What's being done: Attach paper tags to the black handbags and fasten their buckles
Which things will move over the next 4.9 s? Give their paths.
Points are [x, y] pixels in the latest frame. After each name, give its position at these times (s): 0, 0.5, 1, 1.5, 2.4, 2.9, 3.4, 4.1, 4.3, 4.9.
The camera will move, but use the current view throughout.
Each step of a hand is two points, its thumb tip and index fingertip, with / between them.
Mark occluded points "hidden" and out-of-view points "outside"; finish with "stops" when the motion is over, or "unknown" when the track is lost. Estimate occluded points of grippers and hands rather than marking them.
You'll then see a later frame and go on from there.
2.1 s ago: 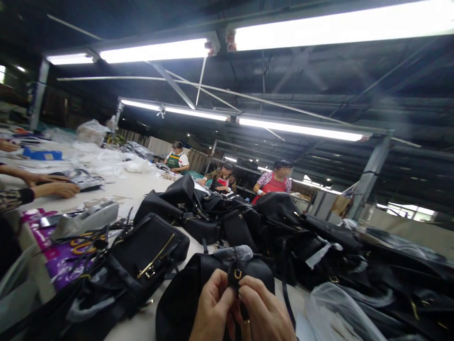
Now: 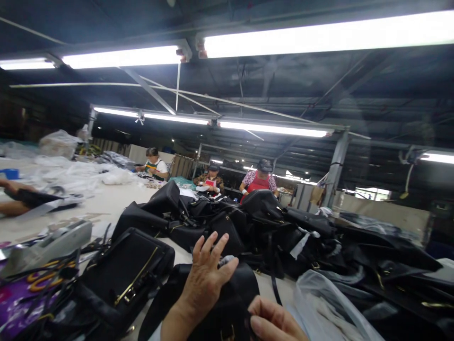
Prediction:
black flap handbag: [209, 308] [213, 318] [234, 311] [231, 306] [224, 296] stops
black leather hang tag with gold ring: hidden outside [228, 331] [237, 314] [229, 312] hidden hidden [227, 309] [229, 306] [232, 299]
white tissue paper sheet: hidden hidden hidden hidden hidden [295, 322] [295, 319] [296, 323] [296, 320] outside
left hand: [231, 267]/[239, 263] [226, 273]/[238, 269] [224, 263]/[239, 256] [229, 256]/[243, 244] [238, 301]/[232, 307] unknown
right hand: [249, 320]/[252, 330] [250, 340]/outside [228, 303]/[231, 322] [235, 303]/[236, 321] outside [284, 324]/[287, 323] [292, 323]/[296, 333] [297, 320]/[299, 329] [301, 317]/[305, 327] [285, 340]/[277, 332]

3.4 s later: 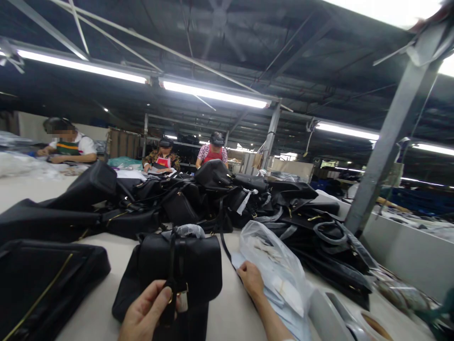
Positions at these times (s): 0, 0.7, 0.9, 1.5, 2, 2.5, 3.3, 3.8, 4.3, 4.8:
black leather hang tag with gold ring: hidden [168, 298] [170, 295] [168, 291] [159, 294] [162, 300] [166, 293] [164, 290] [167, 283] [172, 275]
white tissue paper sheet: [239, 262] [240, 265] [239, 265] [215, 337] [169, 317] [179, 291] [172, 290] [168, 287] [168, 284] [170, 275]
right hand: [237, 266]/[240, 271] [241, 262]/[242, 268] [242, 261]/[245, 267] [223, 305]/[219, 295] [191, 261]/[195, 257] [196, 251]/[199, 243] [179, 261]/[176, 257] [175, 256]/[173, 253] [171, 255]/[171, 254] [170, 244]/[174, 242]

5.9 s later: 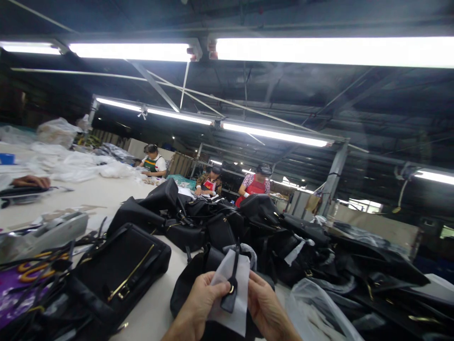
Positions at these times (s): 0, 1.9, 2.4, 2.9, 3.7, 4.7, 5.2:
black leather hang tag with gold ring: [231, 292] [236, 275] [235, 274] [235, 271] [233, 277] [233, 291] [235, 293]
left hand: [233, 284]/[230, 283] [246, 267]/[239, 273] [246, 264]/[240, 265] [244, 265]/[239, 267] [230, 260]/[234, 267] [235, 272]/[236, 276] [237, 273]/[234, 276]
right hand: [239, 274]/[235, 269] [243, 311]/[246, 322] [246, 319]/[255, 306] [259, 298]/[257, 293] [230, 285]/[234, 283] [248, 309]/[245, 319] [238, 308]/[243, 322]

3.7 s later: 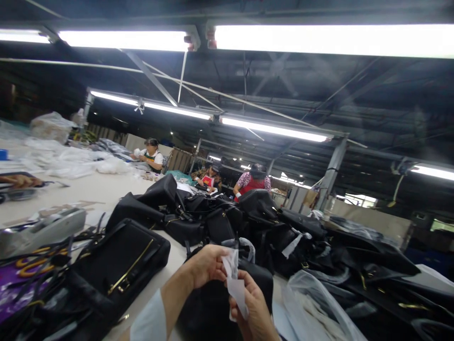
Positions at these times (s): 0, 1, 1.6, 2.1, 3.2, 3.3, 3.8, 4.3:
black leather hang tag with gold ring: [231, 270] [231, 283] [234, 285] [233, 288] [229, 293] [229, 295] [230, 296] [230, 301]
white tissue paper sheet: [235, 284] [232, 291] [234, 289] [233, 292] [229, 293] [228, 295] [230, 301] [229, 309]
left hand: [228, 254]/[232, 261] [233, 265]/[234, 269] [235, 267]/[233, 269] [239, 270]/[233, 276] [235, 269]/[231, 263] [237, 270]/[234, 264] [237, 266]/[233, 271] [235, 269]/[234, 272]
right hand: [229, 279]/[233, 276] [246, 301]/[243, 310] [236, 300]/[241, 313] [232, 304]/[236, 282] [227, 262]/[230, 270] [229, 265]/[226, 268] [233, 261]/[229, 260] [234, 262]/[226, 259]

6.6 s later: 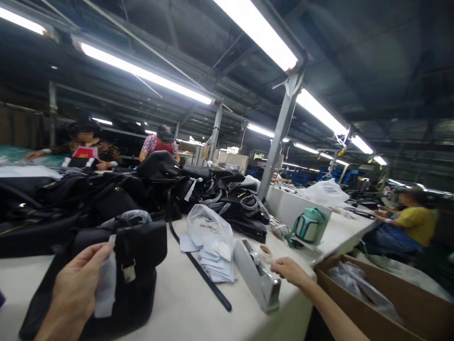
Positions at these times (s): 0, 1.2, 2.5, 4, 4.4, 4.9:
black leather hang tag with gold ring: [108, 275] [109, 280] [110, 288] hidden hidden [106, 288]
white tissue paper sheet: [107, 279] [108, 286] [110, 292] [118, 294] [109, 259] [105, 295]
piece of clear tape: [270, 271] hidden [114, 253] [112, 256] [109, 250] [112, 249]
left hand: [116, 246]/[111, 246] [118, 243]/[118, 256] [112, 252]/[117, 248] [105, 271]/[116, 254] [100, 272]/[112, 251] [97, 266]/[104, 254]

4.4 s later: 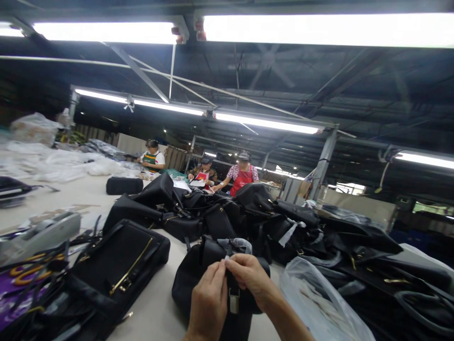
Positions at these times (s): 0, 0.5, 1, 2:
black leather hang tag with gold ring: hidden [223, 294] [240, 286] [226, 283]
white tissue paper sheet: [227, 268] [222, 299] [241, 290] [226, 281]
piece of clear tape: [227, 260] [228, 260] [238, 259] [227, 259]
left hand: [220, 275]/[228, 262] [221, 269]/[220, 260] [212, 274]/[212, 281] [232, 273]/[223, 276]
right hand: [225, 257]/[232, 271] [227, 258]/[234, 273] [241, 260]/[240, 270] [229, 262]/[229, 278]

